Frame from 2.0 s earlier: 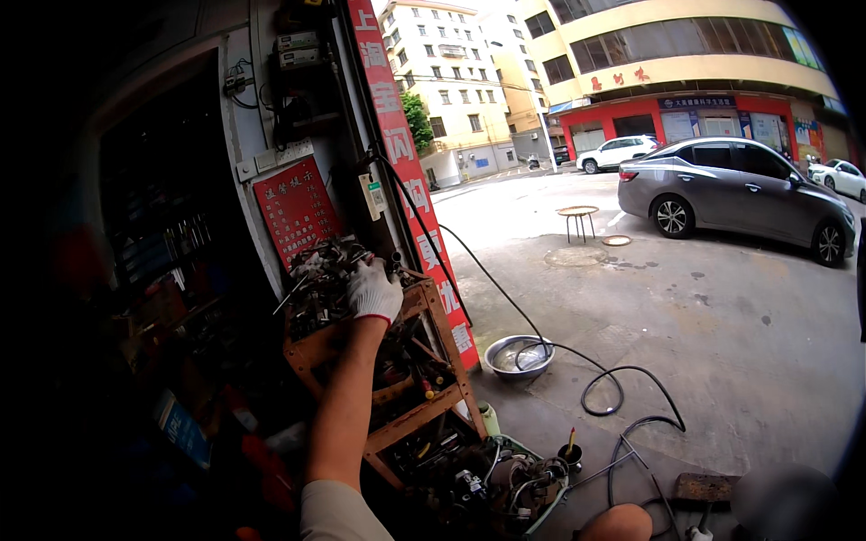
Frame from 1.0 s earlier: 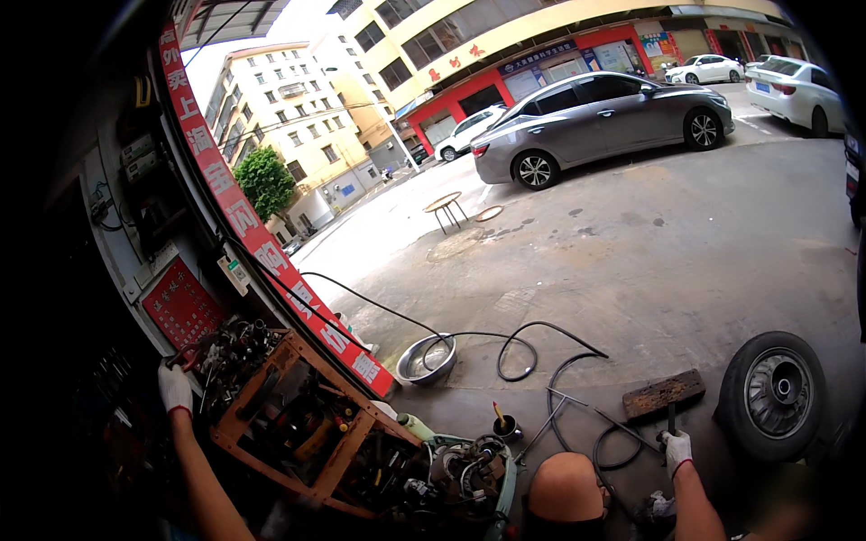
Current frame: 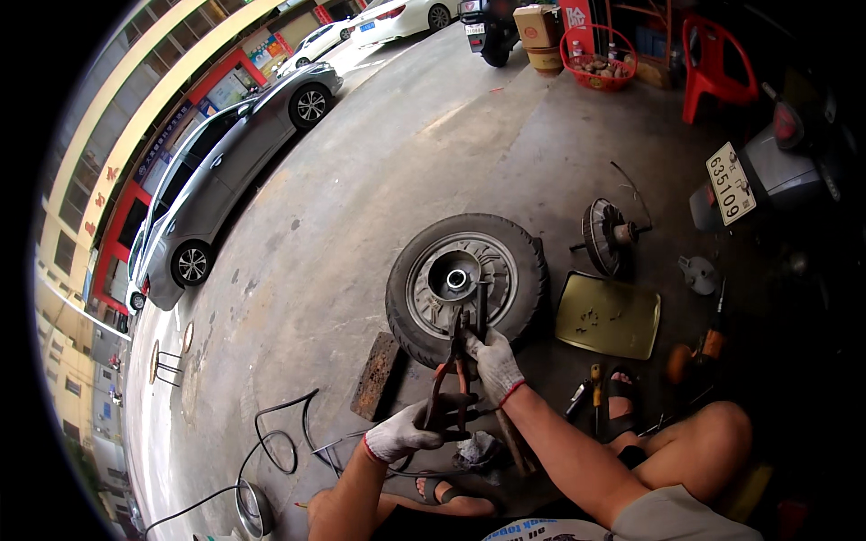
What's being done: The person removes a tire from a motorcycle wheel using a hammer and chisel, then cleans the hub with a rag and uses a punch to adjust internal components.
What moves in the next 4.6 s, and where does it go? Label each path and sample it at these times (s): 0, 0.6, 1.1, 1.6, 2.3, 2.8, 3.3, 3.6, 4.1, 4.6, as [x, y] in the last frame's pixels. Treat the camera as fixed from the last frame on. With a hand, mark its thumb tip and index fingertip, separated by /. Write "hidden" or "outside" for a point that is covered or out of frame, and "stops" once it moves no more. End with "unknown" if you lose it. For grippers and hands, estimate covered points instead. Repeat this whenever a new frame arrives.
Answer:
red-handled pliers: [451, 368] [442, 371] [419, 375] [431, 386] [445, 378] [450, 375] [410, 290] [416, 280] stops
thick steel punch with flared head: [482, 311] [446, 331] [438, 343] [451, 348] [465, 346] [471, 335] [435, 265] stops
left hand: [447, 428]/[469, 405] [449, 405]/[451, 401] [424, 415]/[436, 397] [427, 418]/[432, 410] [426, 413]/[427, 379] [434, 410]/[430, 375] [385, 321]/[381, 302] [394, 307]/[391, 285] [399, 308]/[394, 283] [404, 305]/[394, 289]
right hand: [462, 336]/[455, 329] [457, 355]/[453, 348] [452, 359]/[452, 359] [456, 360]/[461, 354] [469, 367]/[464, 333] [468, 338]/[466, 339] [517, 376]/[517, 375] [525, 425]/[537, 417] [532, 432]/[544, 423] [534, 431]/[546, 423]

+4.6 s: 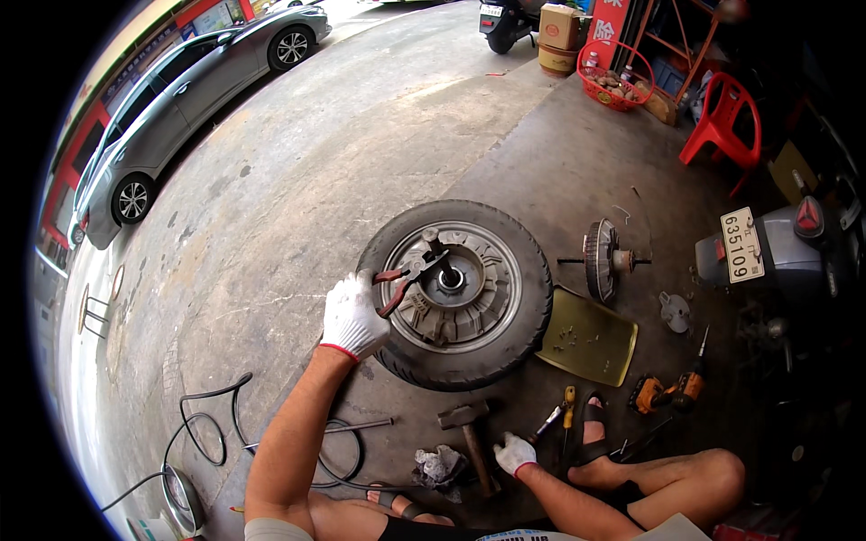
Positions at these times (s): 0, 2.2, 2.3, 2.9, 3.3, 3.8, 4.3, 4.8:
red-handled pliers: [409, 279] hidden hidden [403, 442] stops
thick steel punch with flared head: [438, 256] hidden hidden [416, 409] [409, 413] [431, 409] [436, 418] [423, 420]
left hand: [385, 300]/[374, 277] outside outside outside outside outside outside outside
right hand: [494, 445]/[505, 436] [414, 412]/[420, 420] [413, 412]/[420, 420] [417, 411]/[424, 417] [409, 414]/[416, 422] [433, 410]/[441, 417] [441, 420]/[449, 427] [427, 421]/[435, 428]

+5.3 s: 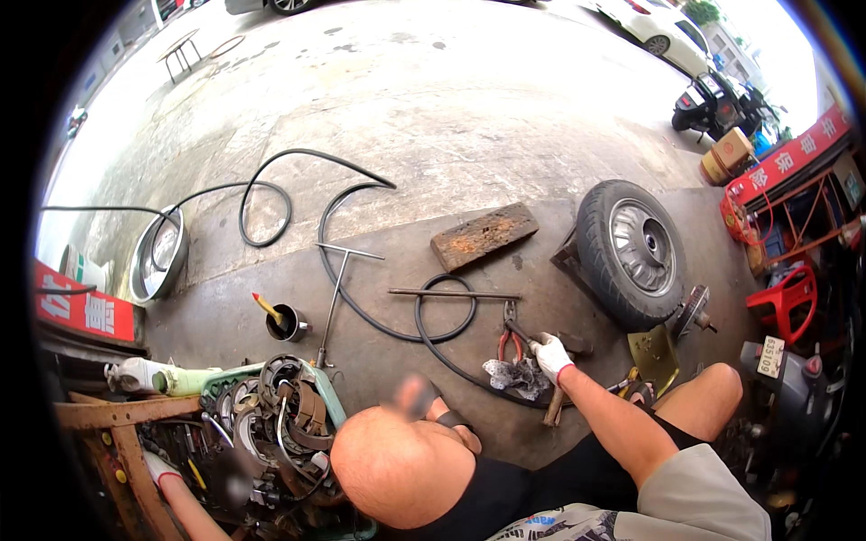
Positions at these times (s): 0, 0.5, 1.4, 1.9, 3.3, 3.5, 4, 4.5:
red-handled pliers: [510, 337] [510, 337] [510, 337] [510, 337] [544, 268] [552, 274] [545, 293] [595, 295]
thin steel punch: hidden [195, 428] [622, 287] [600, 310] [589, 313] [574, 326] [563, 332] [577, 332]
left hand: [139, 433]/[146, 435] [142, 400]/[148, 385] [638, 238]/[619, 241] [589, 294]/[579, 291] [548, 293]/[541, 289] [556, 294]/[549, 296] [546, 319]/[542, 313] [581, 320]/[584, 307]
right hand: [529, 342]/[526, 339] [496, 331]/[491, 323] [626, 341]/[618, 307] [604, 327]/[593, 325] [594, 328]/[591, 322] [582, 337]/[580, 331] [553, 349]/[550, 334] [576, 338]/[568, 341]

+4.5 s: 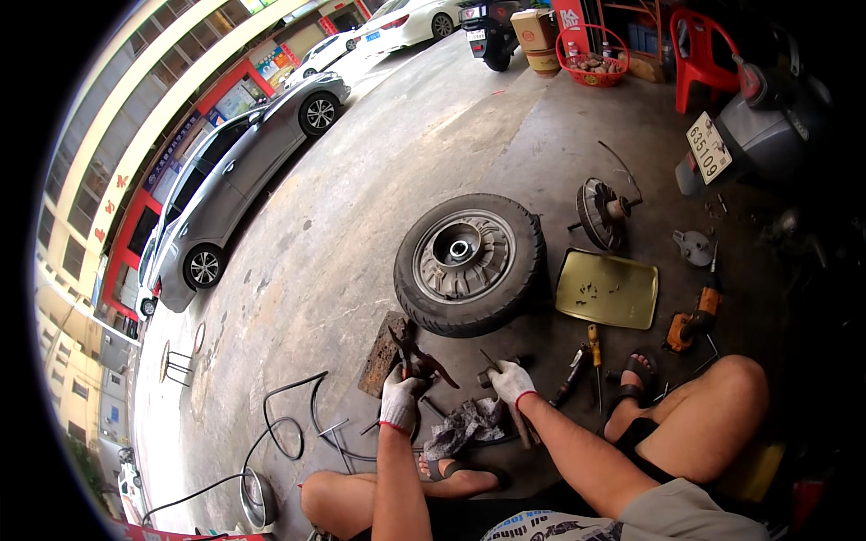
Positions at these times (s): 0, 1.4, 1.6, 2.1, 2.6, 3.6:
red-handled pliers: [413, 357] [457, 369] [451, 372] [439, 376] [450, 368] [456, 350]
thin steel punch: [490, 360] [466, 340] [460, 342] [452, 344] [470, 334] [472, 313]
left hand: [423, 380]/[422, 367] [456, 398]/[445, 395] [448, 400]/[437, 395] [439, 408]/[435, 397] [449, 395]/[450, 386] [433, 380]/[434, 352]
right hand: [488, 368]/[494, 371] [479, 352]/[472, 342] [472, 356]/[464, 346] [463, 353]/[447, 341] [465, 335]/[460, 327] [485, 343]/[489, 342]

